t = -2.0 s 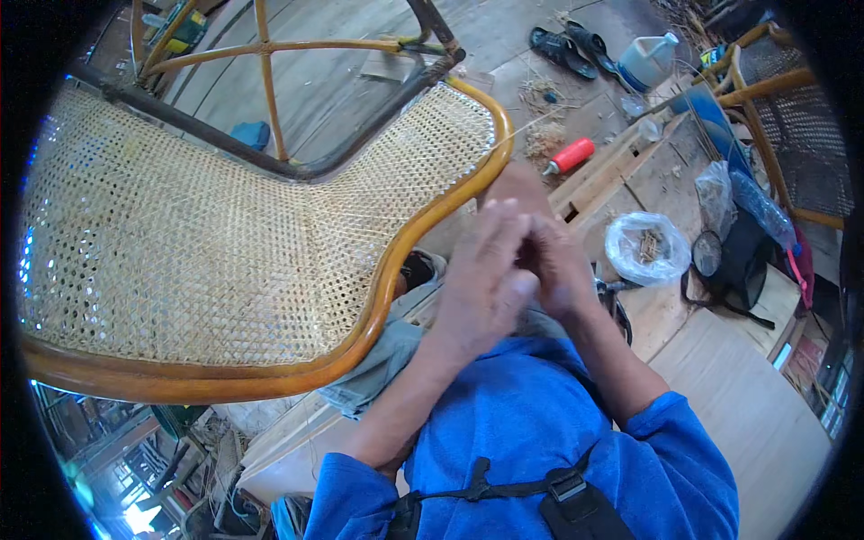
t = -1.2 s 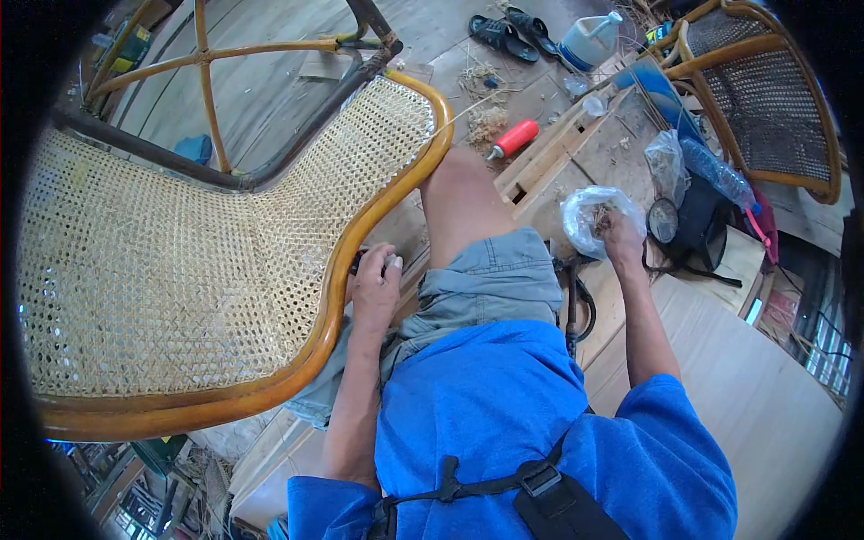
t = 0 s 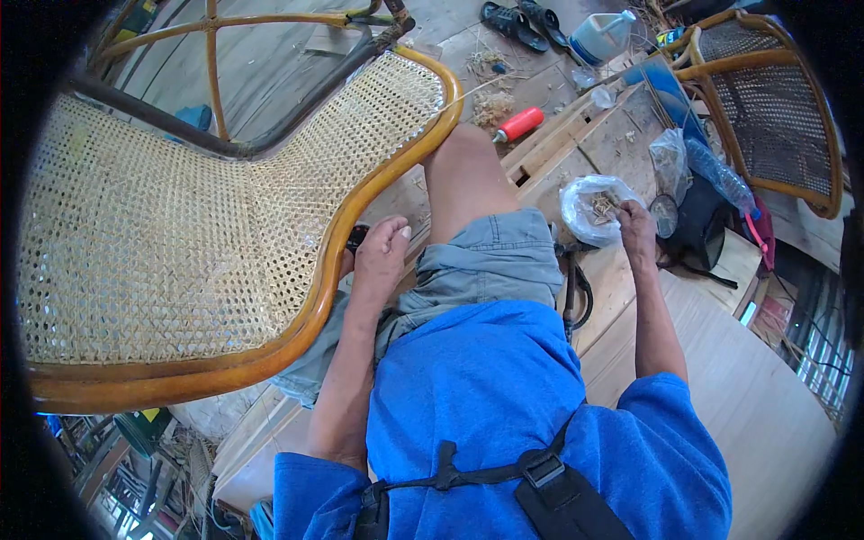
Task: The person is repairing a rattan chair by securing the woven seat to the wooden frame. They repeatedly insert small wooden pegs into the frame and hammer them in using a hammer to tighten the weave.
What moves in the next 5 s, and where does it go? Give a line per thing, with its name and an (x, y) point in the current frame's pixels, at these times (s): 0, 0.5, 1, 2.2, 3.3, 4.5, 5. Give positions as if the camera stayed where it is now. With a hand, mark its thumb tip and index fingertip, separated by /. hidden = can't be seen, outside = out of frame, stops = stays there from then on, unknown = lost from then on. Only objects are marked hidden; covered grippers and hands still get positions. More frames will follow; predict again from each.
handful of small wooden pegs: (616, 207) (542, 213) (414, 231) (418, 236) (413, 234) hidden hidden
small wooden peg: hidden hidden hidden hidden (407, 224) (391, 153) (400, 148)
left hand: (404, 232)/(403, 222) (390, 190)/(454, 188) (366, 197)/(423, 184) (365, 198)/(437, 192) (386, 195)/(412, 197) (416, 203)/(424, 218) (414, 201)/(424, 220)
right hand: (620, 211)/(620, 206) (453, 227)/(446, 217) (439, 223)/(429, 223) (424, 221)/(413, 212) (413, 229)/(410, 231) (393, 147)/(391, 142) (397, 143)/(399, 139)

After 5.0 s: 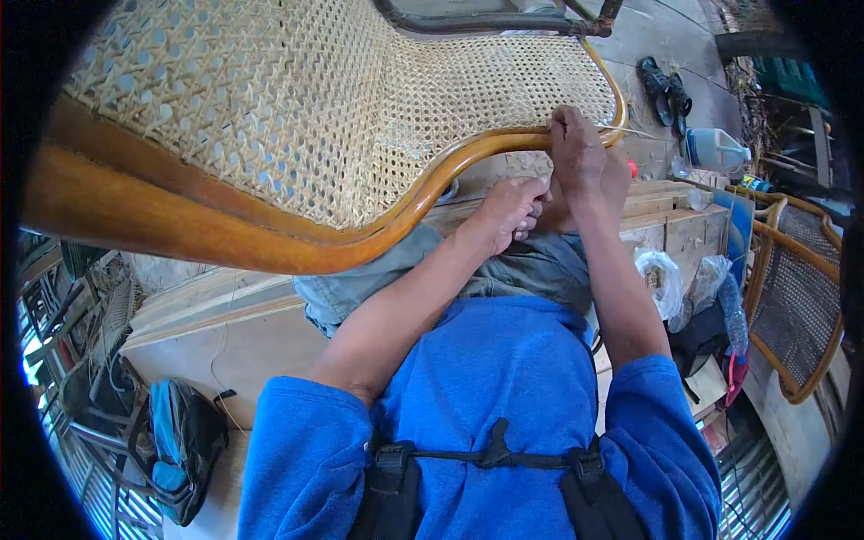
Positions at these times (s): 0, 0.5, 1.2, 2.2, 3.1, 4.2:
left hand: (548, 181)/(544, 202) (551, 177)/(549, 194) (553, 181)/(551, 195) (545, 180)/(544, 194) (494, 136)/(551, 163) (475, 133)/(561, 160)
right hand: (554, 120)/(555, 118) (554, 125)/(555, 122) (558, 130)/(554, 125) (553, 128)/(552, 125) (588, 173)/(586, 163) (537, 188)/(533, 175)

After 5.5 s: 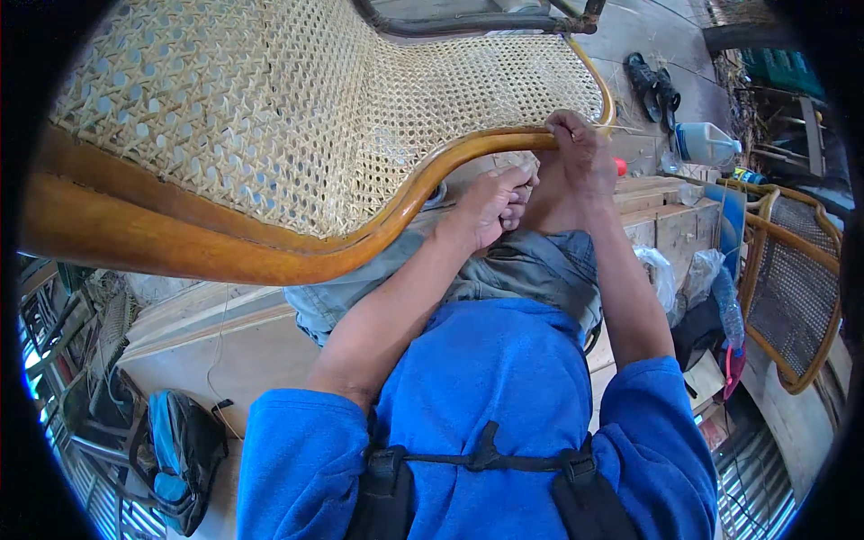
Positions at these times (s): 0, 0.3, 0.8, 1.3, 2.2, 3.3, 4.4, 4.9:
black-handled hammer: hidden hidden hidden hidden hidden hidden (608, 217) (594, 184)
left hand: (530, 168)/(529, 183) (529, 168)/(531, 183) (530, 168)/(531, 184) (529, 168)/(529, 182) (531, 170)/(533, 184) (532, 176)/(533, 192) (484, 140)/(501, 166) (484, 139)/(505, 168)
right hand: (555, 126)/(555, 121) (554, 133)/(554, 125) (551, 121)/(554, 115) (549, 124)/(547, 116) (552, 123)/(546, 122) (625, 255)/(626, 252) (605, 238)/(607, 237) (588, 188)/(591, 189)

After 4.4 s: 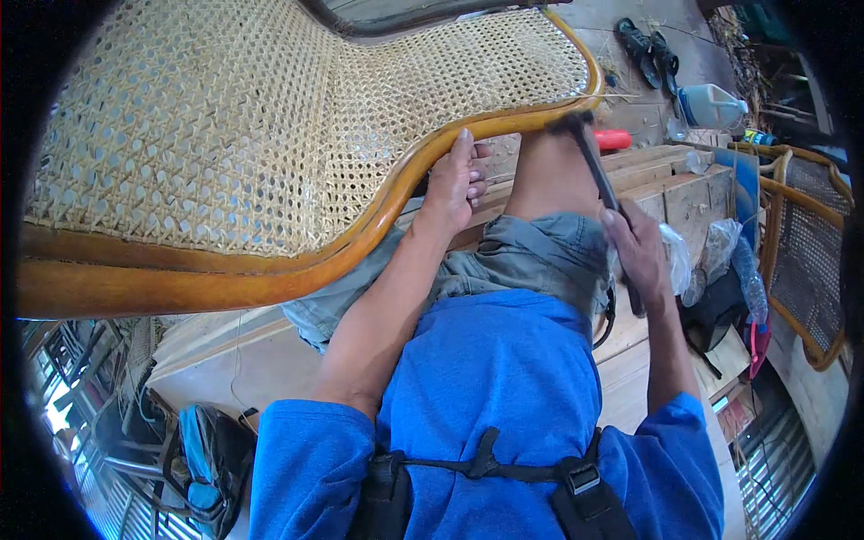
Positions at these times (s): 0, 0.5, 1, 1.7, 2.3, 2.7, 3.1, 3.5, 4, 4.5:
black-handled hammer: (606, 196) (586, 162) (583, 163) (572, 164) (569, 169) (613, 155) (586, 167) (579, 169) (583, 154) (577, 162)
left hand: (465, 130)/(487, 154) (463, 129)/(491, 156) (463, 130)/(492, 156) (463, 131)/(491, 156) (506, 138)/(498, 160) (525, 98)/(477, 86) (495, 110)/(452, 93) (516, 122)/(479, 118) (486, 111)/(467, 114) (484, 112)/(468, 114)
right hand: (604, 219)/(608, 217) (579, 168)/(584, 168) (578, 166)/(584, 164) (567, 168)/(575, 169) (568, 177)/(577, 179) (600, 172)/(604, 168) (580, 174)/(580, 159) (573, 174)/(581, 162) (576, 164)/(582, 150) (571, 165)/(576, 150)

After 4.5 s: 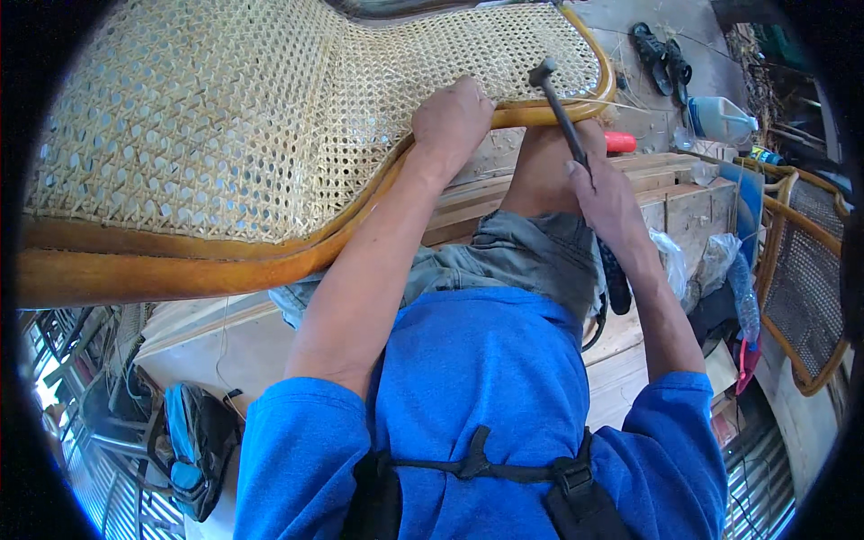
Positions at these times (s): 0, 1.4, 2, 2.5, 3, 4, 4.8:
black-handled hammer: (582, 162) (569, 163) (563, 171) (556, 155) (630, 266) hidden hidden
left hand: (490, 102)/(473, 103) (472, 87)/(464, 90) (466, 84)/(460, 85) (463, 82)/(456, 87) (447, 79)/(460, 82) (447, 95)/(547, 128) (545, 153)/(545, 166)
right hand: (575, 164)/(581, 149) (559, 169)/(567, 153) (553, 164)/(563, 158) (547, 166)/(549, 144) (619, 265)/(622, 264) (531, 169)/(527, 143) (566, 145)/(568, 130)

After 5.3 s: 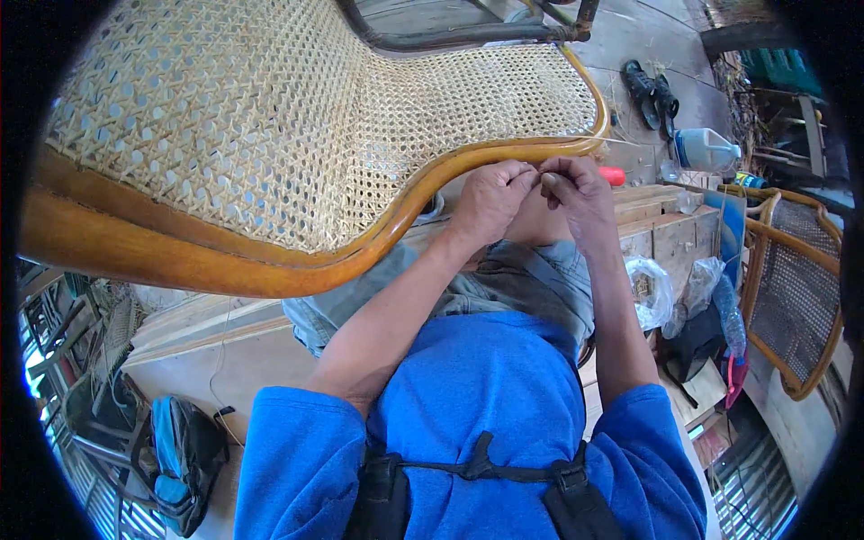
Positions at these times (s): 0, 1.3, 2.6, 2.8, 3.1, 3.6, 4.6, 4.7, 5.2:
small wooden peg: (539, 173) (547, 138) hidden hidden hidden hidden hidden hidden hidden
left hand: (536, 179)/(534, 183) (503, 155)/(499, 159) (504, 155)/(500, 156) (505, 157)/(502, 160) (504, 156)/(499, 154) (506, 155)/(502, 153) (543, 140)/(536, 132) (542, 142)/(535, 134) (529, 142)/(532, 135)
right hand: (545, 175)/(543, 173) (550, 137)/(547, 134) (549, 134)/(545, 131) (547, 134)/(546, 129) (549, 133)/(552, 124) (549, 134)/(550, 129) (570, 137)/(569, 133) (570, 139)/(568, 137) (543, 173)/(543, 169)

